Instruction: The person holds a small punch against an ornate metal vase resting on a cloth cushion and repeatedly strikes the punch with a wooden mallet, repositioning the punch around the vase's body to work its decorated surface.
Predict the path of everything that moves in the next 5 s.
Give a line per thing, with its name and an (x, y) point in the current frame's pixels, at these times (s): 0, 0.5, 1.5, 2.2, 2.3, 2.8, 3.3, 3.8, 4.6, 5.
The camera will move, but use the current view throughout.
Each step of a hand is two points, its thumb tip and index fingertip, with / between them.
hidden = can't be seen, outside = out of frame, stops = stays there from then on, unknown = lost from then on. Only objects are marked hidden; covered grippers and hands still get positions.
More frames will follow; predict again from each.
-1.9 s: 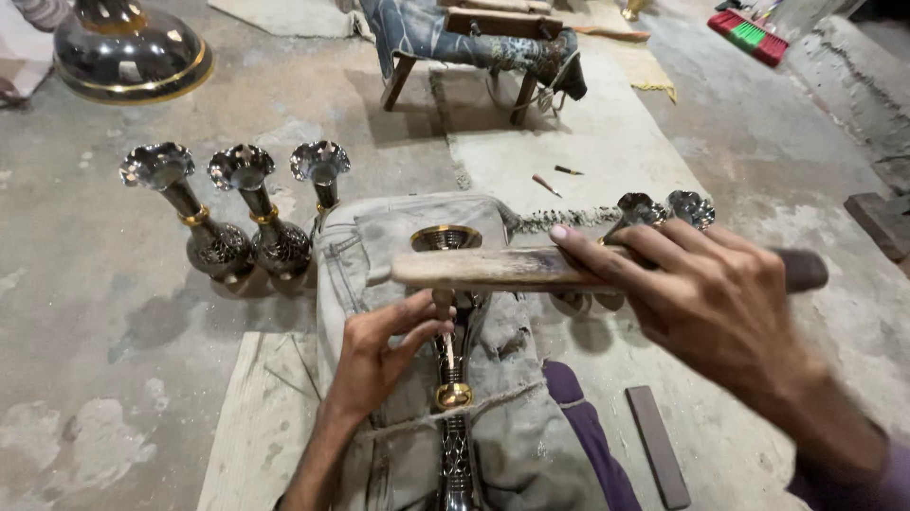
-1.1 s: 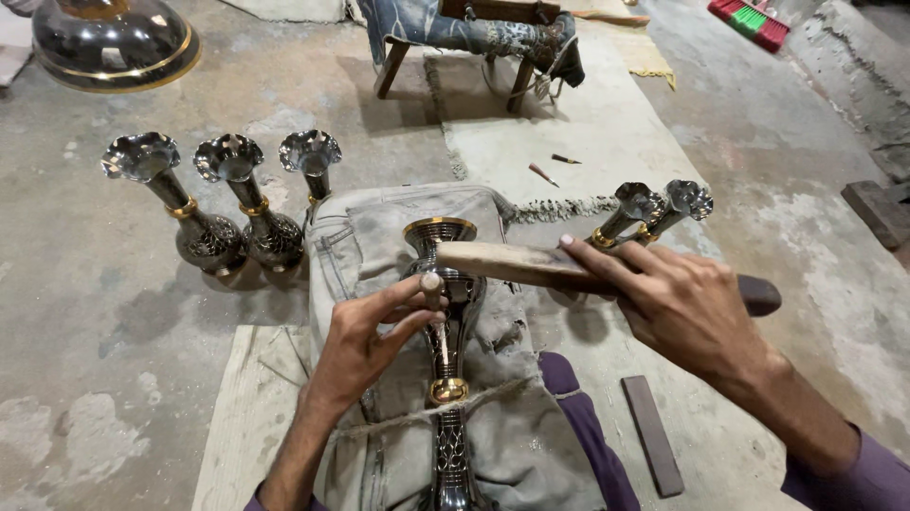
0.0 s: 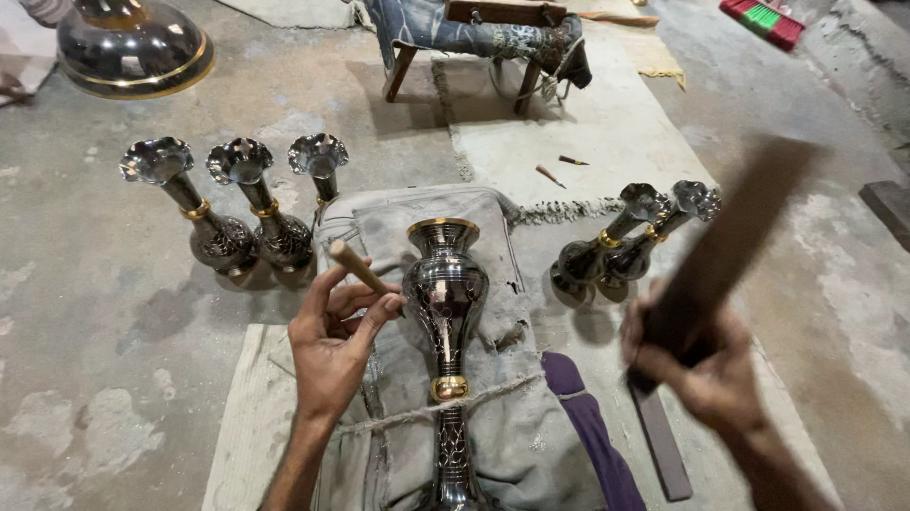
long wooden mallet stick: (718, 263) (584, 301) (456, 257) (560, 209) (551, 261) (549, 265) (552, 279) (560, 295) (557, 320) (587, 342)
small punch tool: (364, 273) (417, 284) (427, 303) (458, 281) (462, 283) (483, 286) (488, 298) (496, 300) (509, 307) (513, 318)
left hand: (386, 302)/(363, 261) (433, 314)/(405, 265) (433, 316)/(417, 282) (442, 315)/(448, 265) (448, 313)/(455, 266) (461, 318)/(472, 277) (468, 327)/(487, 283) (472, 320)/(497, 283) (479, 323)/(514, 290) (471, 307)/(523, 300)
right hand: (628, 353)/(640, 309) (566, 373)/(571, 323) (565, 275)/(541, 220) (590, 274)/(587, 225) (592, 286)/(580, 239) (588, 307)/(583, 265) (585, 323)/(584, 286) (570, 364)/(583, 303) (561, 378)/(577, 321) (584, 369)/(591, 351)

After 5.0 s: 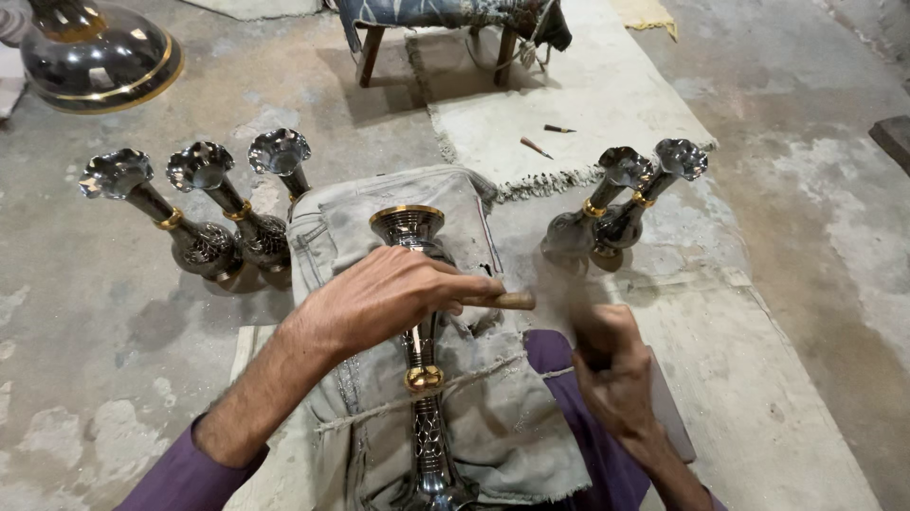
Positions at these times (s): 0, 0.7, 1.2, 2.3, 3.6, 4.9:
long wooden mallet stick: (580, 315) (595, 280) (489, 186) (452, 272) (574, 183) (650, 262)
small punch tool: (492, 299) (464, 274) (408, 272) hidden (446, 268) (413, 236)
left hand: (449, 292)/(502, 280) (441, 299)/(456, 260) (413, 298)/(399, 259) (411, 308)/(391, 291) (440, 295)/(437, 250) (416, 267)/(412, 214)
right hand: (579, 343)/(585, 325) (583, 291)/(582, 247) (560, 252)/(539, 194) (549, 245)/(488, 208) (570, 267)/(571, 220) (568, 346)/(583, 311)

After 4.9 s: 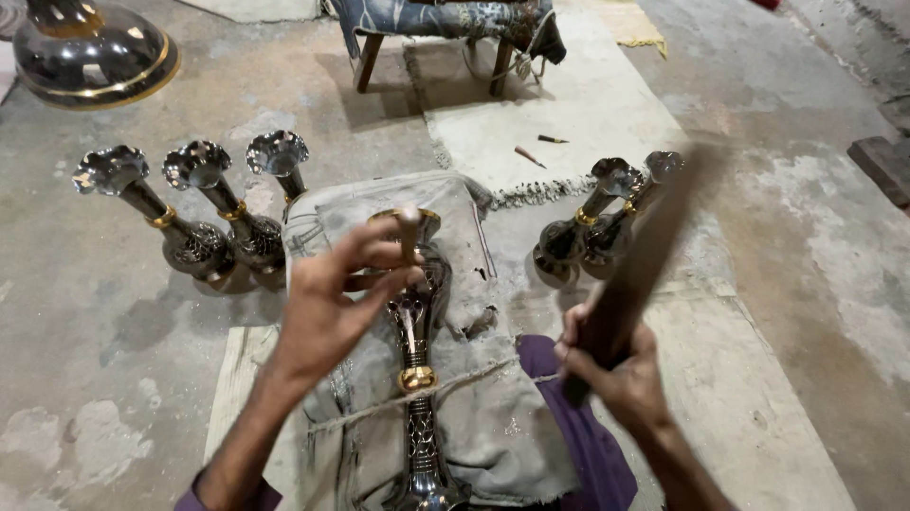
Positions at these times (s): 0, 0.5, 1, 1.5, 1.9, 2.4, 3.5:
long wooden mallet stick: (640, 270) (544, 263) (590, 301) (636, 215) (636, 221) (582, 195) (462, 211)
small punch tool: (409, 238) (473, 265) (485, 288) (461, 261) (472, 267) (436, 258) (392, 281)
left hand: (412, 270)/(409, 217) (446, 294)/(472, 255) (456, 303)/(489, 273) (440, 291)/(460, 242) (448, 295)/(472, 253) (429, 287)/(428, 242) (417, 289)/(382, 268)
right hand: (559, 352)/(574, 317) (541, 343)/(556, 295) (586, 325)/(609, 295) (584, 316)/(615, 267) (605, 295)/(636, 244) (604, 264)/(604, 198) (564, 243)/(505, 176)

